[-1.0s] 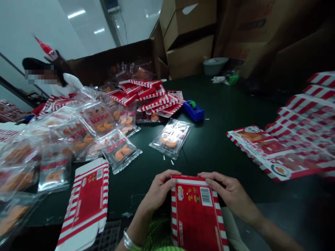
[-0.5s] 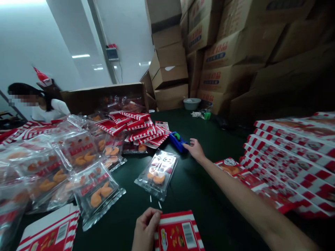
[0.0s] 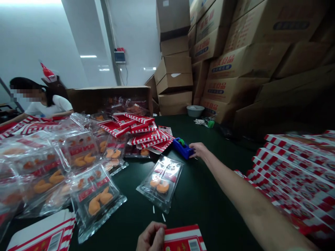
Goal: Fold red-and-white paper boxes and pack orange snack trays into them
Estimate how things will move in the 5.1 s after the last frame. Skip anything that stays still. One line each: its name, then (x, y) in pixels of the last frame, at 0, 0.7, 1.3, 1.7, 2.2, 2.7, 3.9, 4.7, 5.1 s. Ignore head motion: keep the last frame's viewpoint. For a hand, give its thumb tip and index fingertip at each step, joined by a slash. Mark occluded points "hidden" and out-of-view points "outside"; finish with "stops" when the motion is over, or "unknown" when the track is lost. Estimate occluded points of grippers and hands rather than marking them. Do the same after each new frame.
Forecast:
red-and-white paper box: outside outside (182, 206) (191, 232) (167, 232) (118, 126) stops
flat red-and-white paper box: (44, 236) (44, 236) (44, 236) (44, 236) (44, 236) outside outside (157, 245) outside
right hand: (187, 142)/(187, 143) (189, 149)/(188, 151) (224, 225)/(217, 235) unknown

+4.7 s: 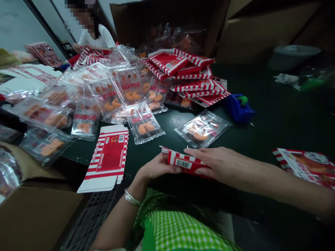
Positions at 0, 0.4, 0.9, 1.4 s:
flat red-and-white paper box: (193, 166) (210, 176) (211, 170) (198, 165)
left hand: (184, 172)/(186, 165) (183, 178)/(189, 169) (177, 143)/(177, 149) (195, 156)/(187, 146)

